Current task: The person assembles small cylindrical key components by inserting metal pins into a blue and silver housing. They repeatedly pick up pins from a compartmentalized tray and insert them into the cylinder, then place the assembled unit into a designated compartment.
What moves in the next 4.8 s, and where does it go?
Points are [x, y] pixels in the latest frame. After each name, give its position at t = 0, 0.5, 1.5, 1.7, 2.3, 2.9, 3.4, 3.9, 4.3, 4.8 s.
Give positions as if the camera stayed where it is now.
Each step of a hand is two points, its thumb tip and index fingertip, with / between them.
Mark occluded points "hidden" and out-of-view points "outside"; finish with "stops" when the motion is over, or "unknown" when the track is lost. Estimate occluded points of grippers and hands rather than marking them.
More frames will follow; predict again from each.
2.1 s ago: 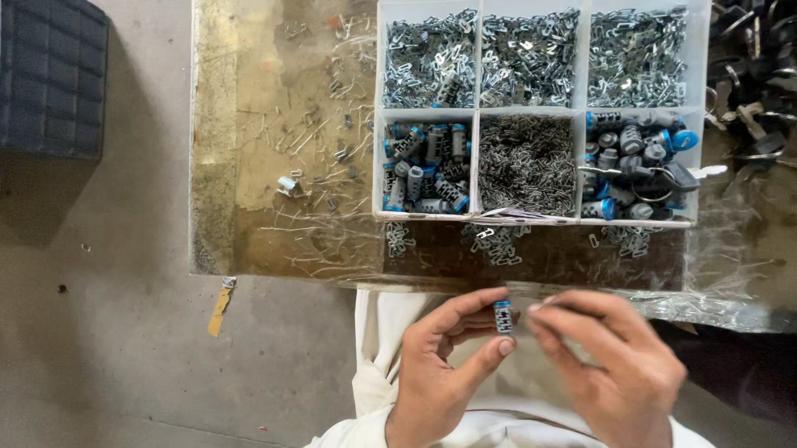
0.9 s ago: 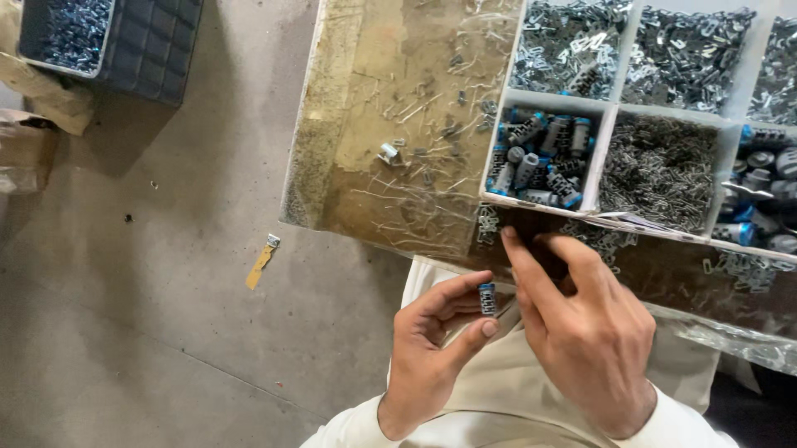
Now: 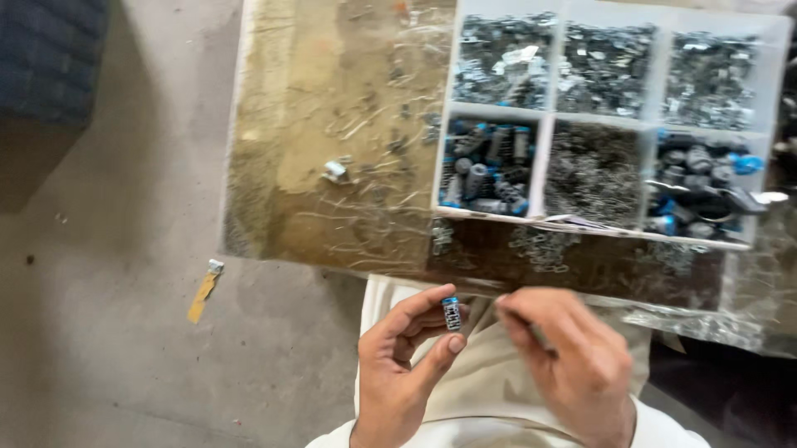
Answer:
grey lock cylinder with blue cap: [451, 314] [497, 328] [463, 310] [456, 310] [513, 329] [516, 327] [525, 325] [534, 332] [527, 330] [527, 328]
left hand: [464, 339]/[449, 289] [504, 358]/[497, 302] [473, 338]/[459, 286] [467, 336]/[452, 288] [520, 359]/[514, 302] [523, 357]/[515, 302] [535, 356]/[523, 298] [539, 362]/[532, 304] [536, 360]/[528, 303] [536, 358]/[526, 299]
right hand: [504, 310]/[510, 295] [523, 338]/[529, 321] [493, 310]/[489, 278] [495, 306]/[494, 284] [528, 344]/[532, 325] [585, 304]/[584, 284] [557, 343]/[564, 324] [552, 351]/[559, 334] [570, 329]/[573, 308] [549, 341]/[557, 324]

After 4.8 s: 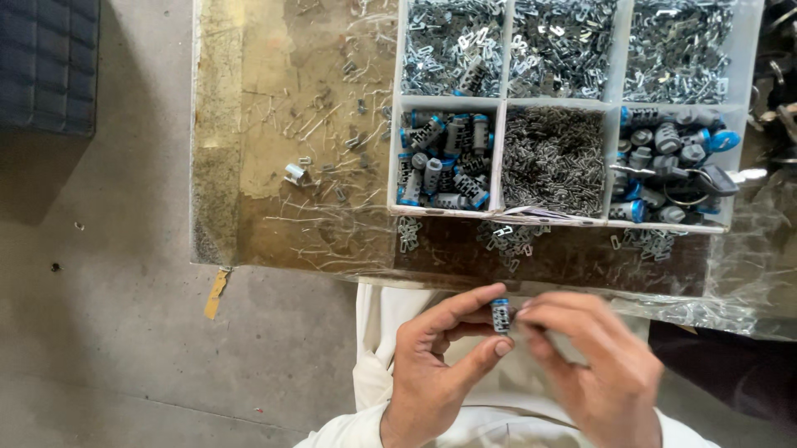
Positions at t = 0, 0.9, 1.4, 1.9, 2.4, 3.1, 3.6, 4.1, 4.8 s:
grey lock cylinder with blue cap: [501, 316] [511, 321] [517, 324] [482, 326] [507, 329] [511, 315] [479, 369] hidden hidden
black-headed keys on a ring: [691, 182] [691, 182] [691, 182] [691, 182] [688, 175] [584, 309] [518, 354] hidden hidden
left hand: [509, 346]/[501, 287] [515, 350]/[508, 289] [508, 343]/[515, 299] [485, 342]/[479, 310] [506, 344]/[501, 315] [505, 334]/[506, 301] [487, 288]/[458, 227] [449, 172]/[463, 170] [530, 238]/[531, 170]
right hand: [524, 328]/[531, 311] [528, 333]/[537, 317] [531, 332]/[539, 300] [539, 286]/[539, 256] [698, 189]/[710, 179] [572, 300]/[569, 275] [490, 371]/[485, 347] [610, 222]/[603, 203] [569, 198]/[590, 159]

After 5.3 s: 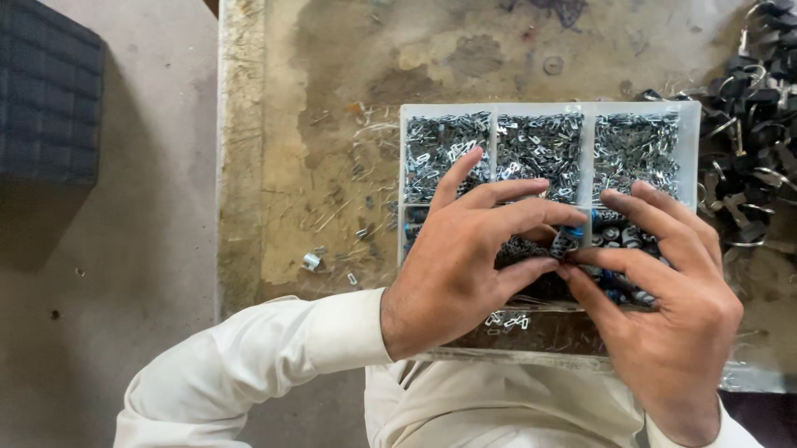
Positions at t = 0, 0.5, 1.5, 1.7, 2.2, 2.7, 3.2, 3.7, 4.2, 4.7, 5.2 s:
grey lock cylinder with blue cap: [567, 241] [564, 254] [561, 253] [561, 254] [563, 256] [564, 257] [567, 264] [561, 258] [566, 270] [565, 270] [554, 246]
left hand: [559, 264]/[586, 211] [555, 286]/[577, 226] [556, 286]/[568, 229] [551, 289]/[566, 230] [550, 289]/[574, 236] [560, 290]/[580, 231] [555, 297]/[580, 241] [550, 290]/[576, 234] [552, 301]/[583, 248] [561, 306]/[575, 247] [552, 278]/[572, 221]
right hand: [570, 272]/[581, 246] [574, 278]/[582, 255] [580, 278]/[596, 255] [578, 275]/[594, 263] [581, 274]/[596, 260] [579, 271]/[599, 249] [588, 278]/[599, 262] [586, 285]/[601, 277] [584, 286]/[603, 287] [579, 278]/[599, 282] [560, 285]/[573, 259]

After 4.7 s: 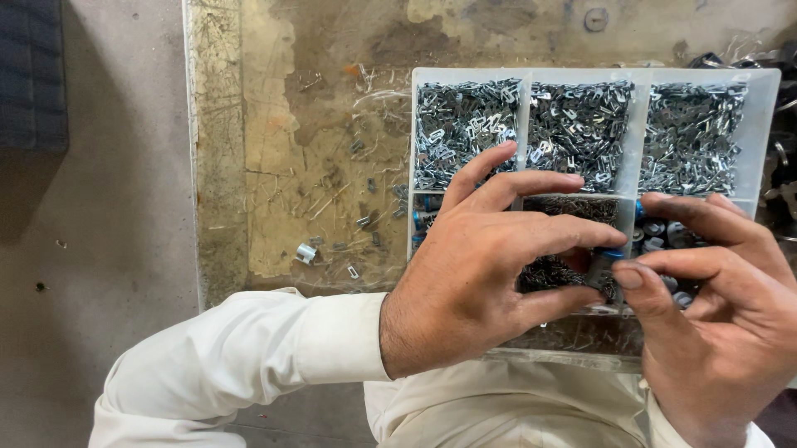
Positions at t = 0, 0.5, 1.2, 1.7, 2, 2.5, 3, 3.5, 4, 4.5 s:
grey lock cylinder with blue cap: [603, 266] [591, 238] [602, 251] [608, 254] [594, 247] [567, 265] [566, 433] [562, 427] [545, 408] [505, 363]
black-headed keys on a ring: hidden hidden hidden hidden hidden hidden outside [720, 218] [661, 222] [698, 235]
left hand: [595, 306]/[617, 240] [587, 275]/[616, 209] [593, 291]/[622, 220] [586, 293]/[626, 228] [585, 281]/[624, 218] [545, 295]/[568, 246] outside/[563, 403] outside/[562, 399] [551, 443]/[544, 382] [518, 395]/[505, 339]
right hand: [613, 268]/[634, 272] [587, 273]/[604, 246] [624, 272]/[637, 260] [616, 280]/[631, 263] [628, 270]/[635, 267] outside outside [735, 260]/[748, 241] [719, 272]/[742, 264] [559, 344]/[559, 322]

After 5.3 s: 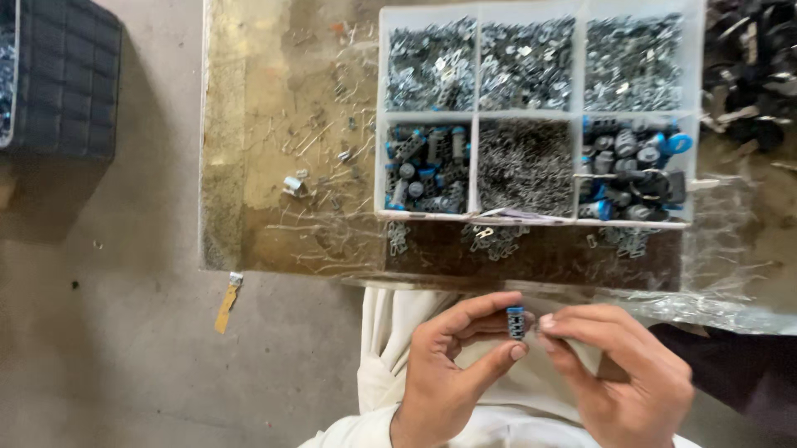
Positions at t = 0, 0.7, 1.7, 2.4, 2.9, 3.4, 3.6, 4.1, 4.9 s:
grey lock cylinder with blue cap: [516, 322] [525, 333] [518, 321] [462, 309] [396, 305] [449, 310] [466, 316] [487, 319] [488, 314]
left hand: [523, 353]/[515, 298] [529, 363]/[527, 307] [527, 349]/[518, 295] [469, 336]/[462, 285] [404, 327]/[394, 282] [460, 336]/[447, 287] [475, 343]/[463, 290] [493, 347]/[484, 293] [497, 343]/[489, 290]
right hand: [543, 334]/[550, 316] [559, 317]/[569, 296] [547, 333]/[557, 313] [488, 303]/[482, 276] [431, 285]/[422, 253] [467, 323]/[476, 304] [492, 318]/[500, 307] [502, 327]/[512, 313] [534, 303]/[535, 280]

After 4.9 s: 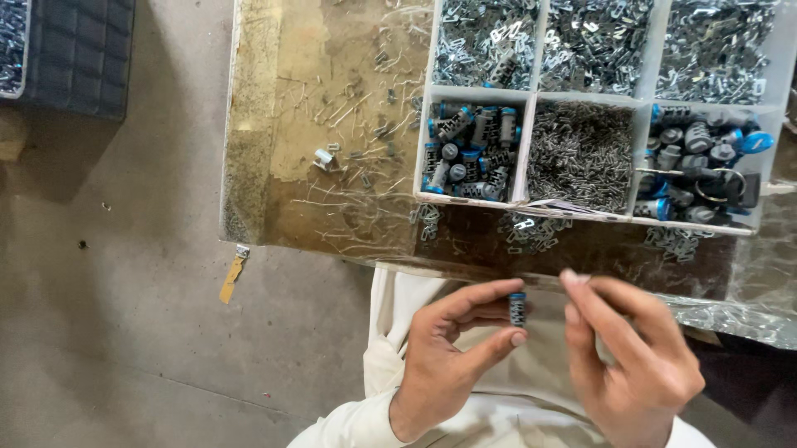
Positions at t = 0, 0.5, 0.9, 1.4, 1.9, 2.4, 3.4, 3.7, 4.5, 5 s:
grey lock cylinder with blue cap: [517, 309] [513, 306] [525, 311] [519, 307] [530, 311] [540, 316] [548, 318] [552, 321] [549, 316] [550, 335]
left hand: [525, 339]/[518, 284] [520, 335]/[512, 282] [533, 340]/[526, 285] [525, 337]/[517, 282] [537, 343]/[529, 286] [543, 346]/[539, 284] [555, 348]/[548, 297] [560, 351]/[553, 295] [551, 346]/[551, 287] [548, 352]/[547, 319]
right hand: [568, 301]/[572, 278] [561, 293]/[564, 269] [559, 325]/[568, 308] [569, 297]/[568, 266] [550, 325]/[560, 301] [557, 335]/[562, 313] [621, 306]/[641, 277] [578, 335]/[586, 316] [577, 333]/[580, 307] [595, 316]/[608, 283]

